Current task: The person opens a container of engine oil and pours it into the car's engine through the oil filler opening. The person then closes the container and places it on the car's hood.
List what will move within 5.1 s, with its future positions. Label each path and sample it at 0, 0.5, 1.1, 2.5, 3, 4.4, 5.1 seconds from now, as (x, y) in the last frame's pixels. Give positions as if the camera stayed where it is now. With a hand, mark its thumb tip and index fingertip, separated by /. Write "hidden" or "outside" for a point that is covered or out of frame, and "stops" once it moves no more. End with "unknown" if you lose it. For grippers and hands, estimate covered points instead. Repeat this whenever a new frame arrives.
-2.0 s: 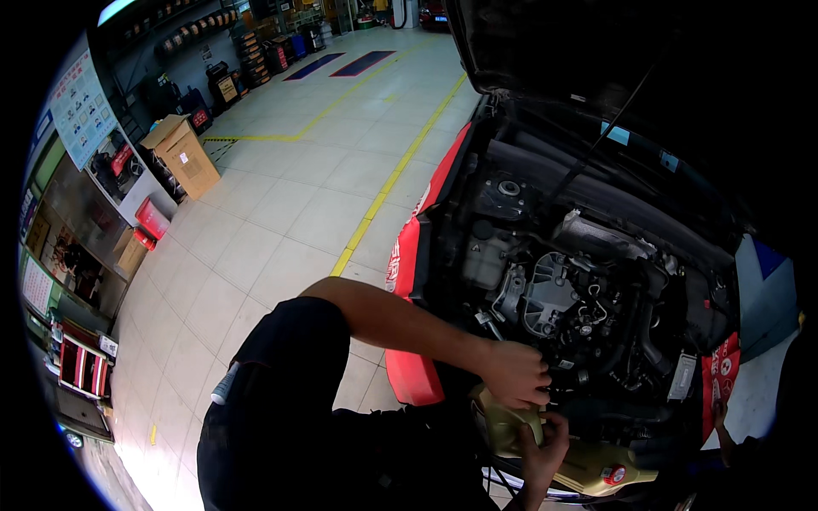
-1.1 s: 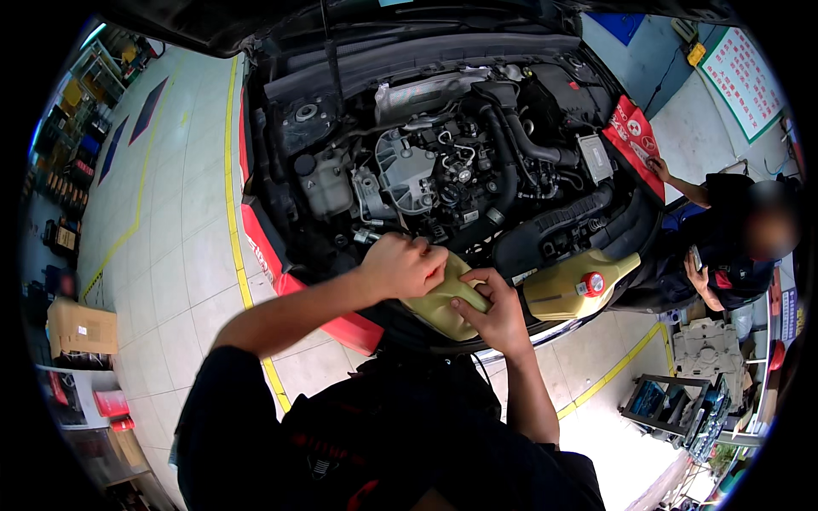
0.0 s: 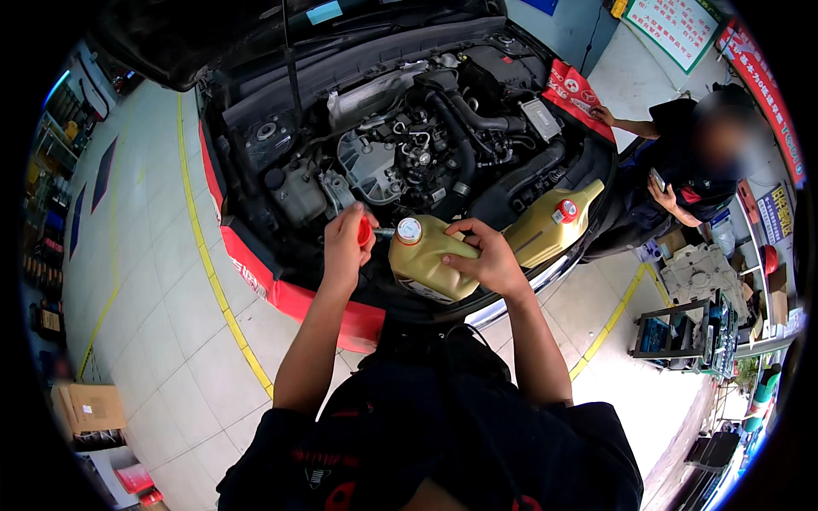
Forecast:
gold engine oil jug: (432, 259) (514, 294) (550, 480) (542, 440) (508, 373) (515, 427) (528, 444)
red screw cap: (366, 233) (359, 308) (565, 415) outside stops
silver foil seal: (408, 229) (487, 246) (561, 455) (549, 420) (504, 348) hidden (542, 430)
left hand: (356, 203)/(370, 225) (351, 280)/(360, 297) (559, 412)/(564, 412) (544, 425)/(552, 415) (509, 352)/(503, 343) (520, 408)/(516, 404) (534, 435)/(529, 429)
right hand: (444, 260)/(448, 234) (509, 312)/(519, 269) (531, 477)/(543, 473) (519, 449)/(530, 444) (493, 392)/(501, 384) (501, 440)/(511, 435) (511, 459)/(519, 454)

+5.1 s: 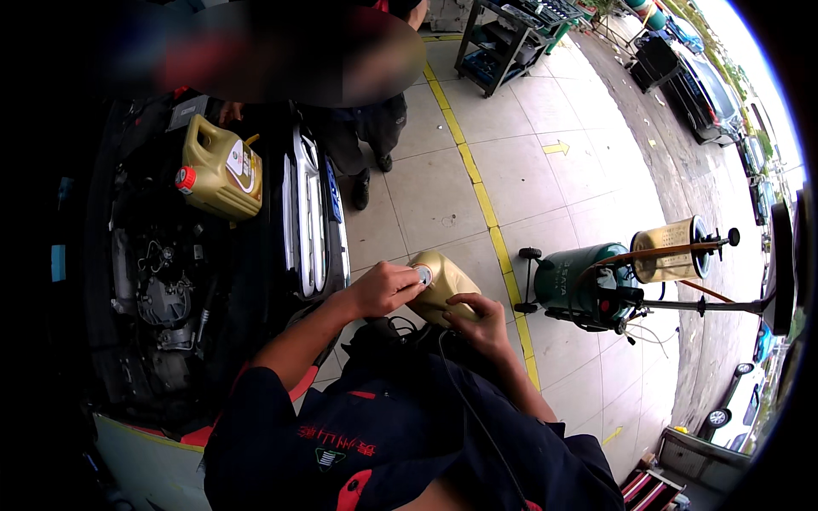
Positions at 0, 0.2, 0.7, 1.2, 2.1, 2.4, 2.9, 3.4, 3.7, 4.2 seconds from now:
gold engine oil jug: (442, 289) (449, 295) (462, 310) (505, 307) (561, 376) (569, 356) (519, 254) (247, 294) (159, 330) (190, 291)
silver foil seal: (422, 275) (432, 279) (454, 283) (507, 331) (591, 274) hidden hidden hidden hidden hidden
left hand: (419, 288)/(413, 289) (421, 283)/(416, 295) (473, 268)/(458, 274) (497, 337)/(489, 332) (578, 277)/(582, 274) (554, 304)/(547, 301) (538, 298)/(515, 288) (314, 332)/(275, 306) (209, 356)/(181, 334) (167, 346)/(151, 327)
right hand: (447, 316)/(449, 304) (451, 323)/(455, 310) (458, 334)/(464, 322) (492, 328)/(498, 320) (553, 387)/(558, 392) (561, 366)/(565, 369) (560, 279)/(547, 257) (300, 330)/(283, 242) (201, 396)/(159, 294) (218, 251)/(207, 269)

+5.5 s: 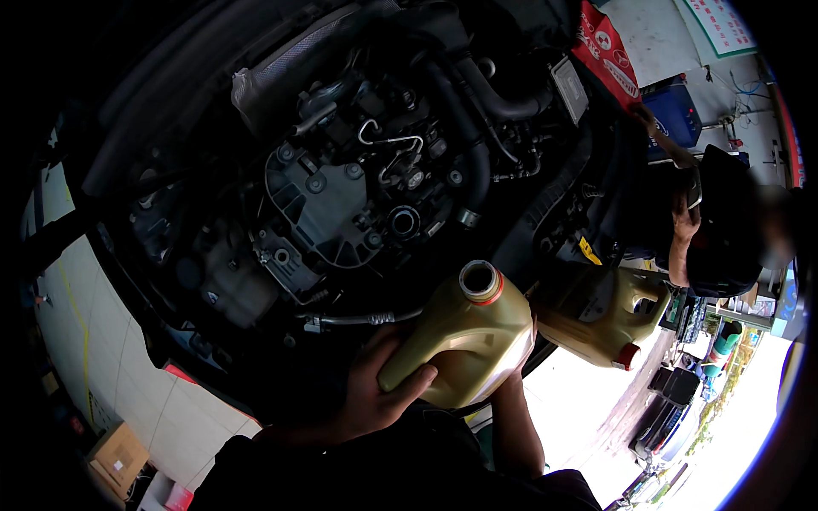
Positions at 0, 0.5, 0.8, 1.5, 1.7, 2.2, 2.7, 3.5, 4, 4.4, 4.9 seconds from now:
gold engine oil jug: (467, 339) (457, 326) (456, 322) stops
left hand: (429, 373)/(423, 339) (415, 346)/(413, 324) (411, 337)/(410, 319) (409, 321)/(408, 306) (407, 319)/(406, 303) (403, 311)/(403, 298) (404, 308)/(404, 296) (401, 305)/(401, 293) (400, 304)/(402, 292) (401, 305)/(404, 296) (402, 307)/(405, 300)

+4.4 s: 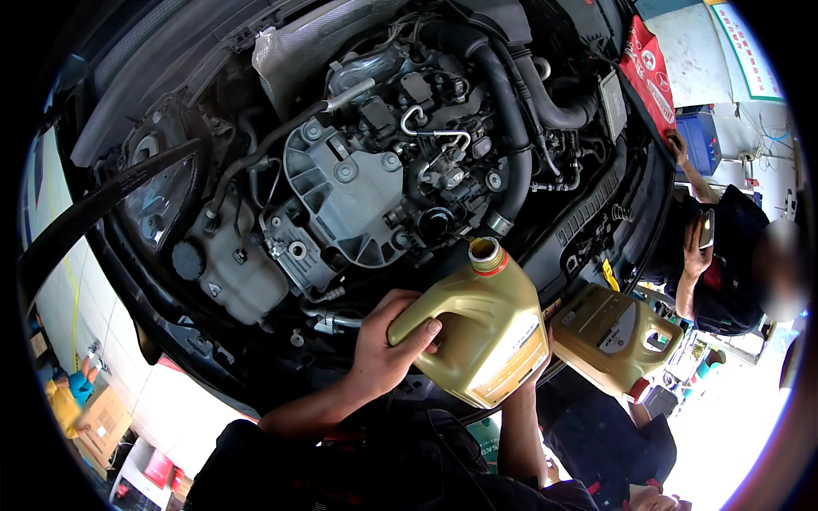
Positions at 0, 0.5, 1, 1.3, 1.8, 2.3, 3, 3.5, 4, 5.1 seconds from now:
gold engine oil jug: (478, 330) (477, 331) (478, 333) (479, 335) (482, 338) (483, 341) stops
right hand: (549, 328)/(521, 309) (547, 331)/(519, 314) (547, 334)/(518, 315) (547, 336)/(519, 316) (551, 340)/(522, 320) (553, 341)/(525, 323) stops

